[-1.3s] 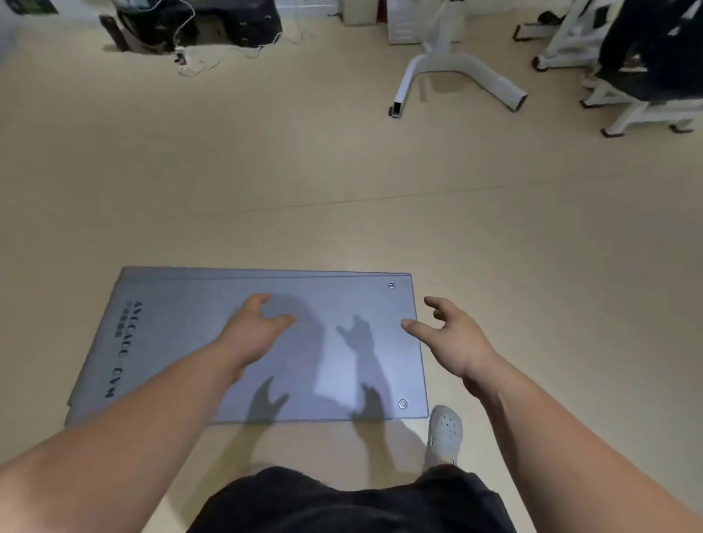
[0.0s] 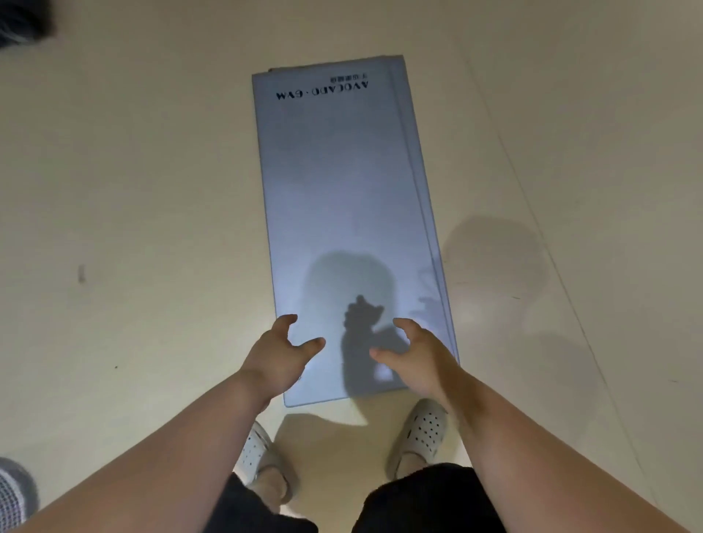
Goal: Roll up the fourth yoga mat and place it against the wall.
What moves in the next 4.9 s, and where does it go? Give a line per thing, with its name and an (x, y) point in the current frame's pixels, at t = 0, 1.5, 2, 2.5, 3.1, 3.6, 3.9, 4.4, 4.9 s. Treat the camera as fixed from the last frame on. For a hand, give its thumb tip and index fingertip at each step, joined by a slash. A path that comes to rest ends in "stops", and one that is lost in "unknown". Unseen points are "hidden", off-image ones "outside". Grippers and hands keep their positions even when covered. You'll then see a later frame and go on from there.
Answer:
blue-gray yoga mat with black underside: (347, 214) (344, 265) (338, 258) (338, 252) (338, 254) (337, 258) (340, 257) (337, 265) (336, 262)
left hand: (319, 336)/(295, 312) (337, 380)/(332, 350) (327, 368)/(321, 363) (322, 343)/(324, 341) (330, 351)/(328, 333) (321, 361)/(318, 343) (325, 349)/(321, 342) (316, 357)/(317, 351) (317, 331)/(313, 320)
right hand: (369, 346)/(393, 313) (369, 389)/(356, 353) (352, 371)/(357, 359) (351, 339)/(358, 342) (349, 345)/(349, 337) (369, 346)/(361, 325) (364, 343)/(360, 328) (359, 354)/(356, 352) (362, 349)/(354, 332)

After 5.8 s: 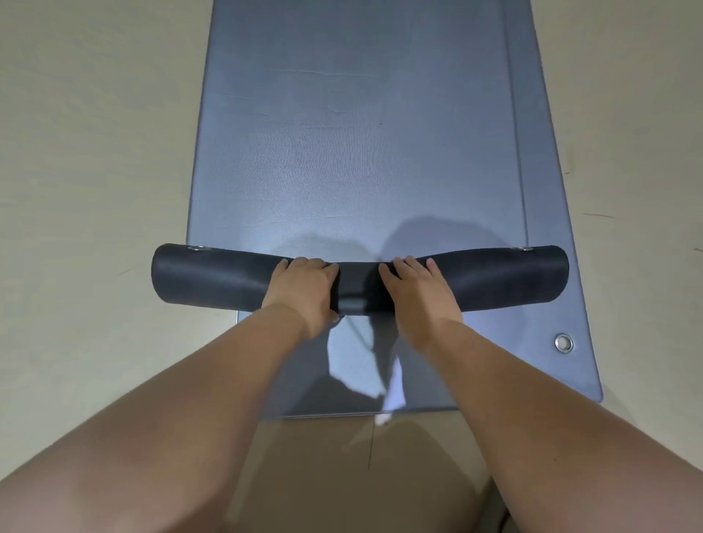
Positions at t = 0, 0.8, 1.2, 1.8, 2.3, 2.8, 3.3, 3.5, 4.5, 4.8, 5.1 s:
blue-gray yoga mat with black underside: (357, 165) (355, 172) (357, 159) (359, 132) (357, 117) (360, 116) (357, 161) (353, 170) (361, 137) (361, 131) (363, 124)
left hand: (341, 307)/(337, 264) (351, 371)/(337, 287) (369, 314)/(347, 221) (361, 308)/(339, 244) (358, 286)/(339, 203) (325, 232)/(342, 178) (325, 312)/(341, 289) (331, 322)/(343, 296) (357, 291)/(356, 234) (361, 260)/(358, 188) (367, 229)/(363, 139)
right hand: (404, 296)/(385, 258) (397, 309)/(380, 276) (374, 331)/(395, 265) (393, 267)/(397, 202) (383, 269)/(381, 188) (400, 228)/(377, 169) (401, 322)/(368, 280) (394, 331)/(372, 280) (382, 279)/(389, 186) (395, 265)/(392, 189) (397, 239)/(398, 157)

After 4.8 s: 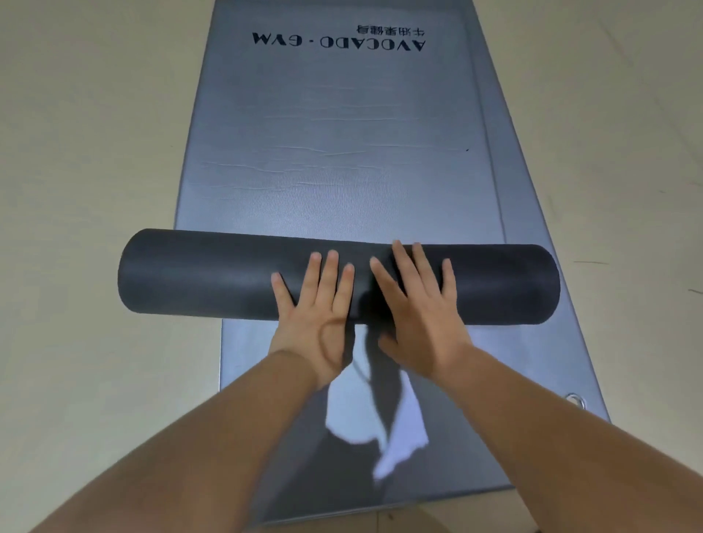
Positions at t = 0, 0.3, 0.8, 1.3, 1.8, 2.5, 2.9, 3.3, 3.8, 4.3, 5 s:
blue-gray yoga mat with black underside: (341, 203) (342, 195) (345, 167) (347, 161) (347, 208) (350, 292) (357, 276) (360, 260) (364, 223) (359, 194) (348, 246)
left hand: (350, 333)/(341, 261) (355, 299)/(344, 209) (345, 281)/(333, 171) (328, 232)/(328, 153) (309, 269)/(325, 227) (312, 371)/(331, 310) (346, 351)/(339, 273) (368, 364)/(333, 266) (367, 296)/(348, 189) (320, 245)/(335, 161) (304, 296)/(326, 234)
right hand: (387, 335)/(377, 258) (387, 305)/(381, 226) (364, 297)/(373, 190) (383, 234)/(366, 154) (388, 272)/(364, 213) (396, 411)/(389, 325) (388, 383)/(394, 281) (405, 325)/(391, 233) (387, 309)/(407, 204) (393, 259)/(409, 172) (414, 289)/(397, 235)

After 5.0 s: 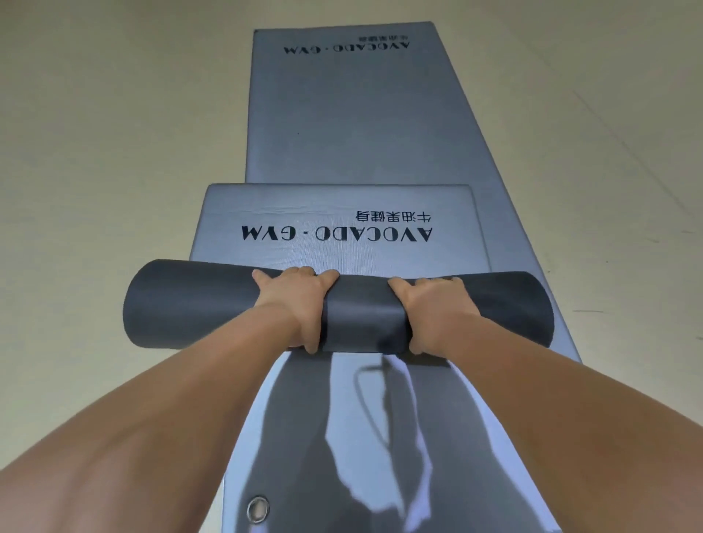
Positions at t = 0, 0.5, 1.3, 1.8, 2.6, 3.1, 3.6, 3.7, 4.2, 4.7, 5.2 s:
blue-gray yoga mat with black underside: (351, 302) (337, 391) (334, 355) (333, 314) (324, 273) (323, 361) (331, 371) (330, 374) (311, 392) (301, 394) (314, 383)
left hand: (310, 351)/(331, 291) (321, 472)/(339, 337) (320, 415)/(334, 306) (343, 380)/(319, 265) (323, 312)/(319, 233) (300, 393)/(327, 322) (337, 400)/(323, 307) (341, 393)/(304, 323) (273, 349)/(251, 355) (276, 367)/(290, 371) (297, 362)/(305, 362)
right hand: (415, 343)/(398, 290) (407, 440)/(381, 387) (364, 436)/(380, 327) (352, 360)/(355, 258) (369, 310)/(348, 226) (368, 414)/(360, 326) (358, 410)/(359, 334) (352, 416)/(358, 337) (312, 435)/(348, 370) (282, 425)/(320, 340) (316, 406)/(319, 350)

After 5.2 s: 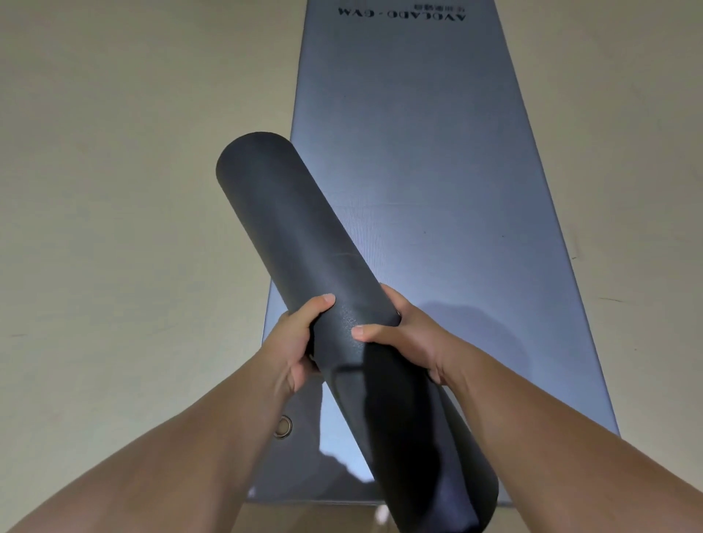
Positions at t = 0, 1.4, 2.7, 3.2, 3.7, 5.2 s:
blue-gray yoga mat with black underside: (349, 319) hidden hidden hidden outside outside

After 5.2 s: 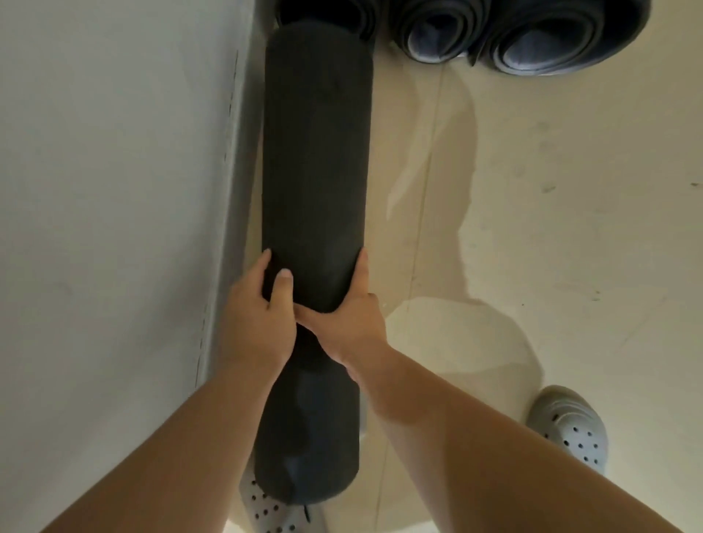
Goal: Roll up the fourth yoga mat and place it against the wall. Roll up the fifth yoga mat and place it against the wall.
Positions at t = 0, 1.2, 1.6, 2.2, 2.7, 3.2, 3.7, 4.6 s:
blue-gray yoga mat with black underside: (314, 264) (289, 224) (289, 224) (289, 224) hidden hidden hidden hidden
left hand: (284, 271)/(269, 247) (512, 484)/(331, 356) unknown
right hand: (282, 300)/(364, 245) outside unknown

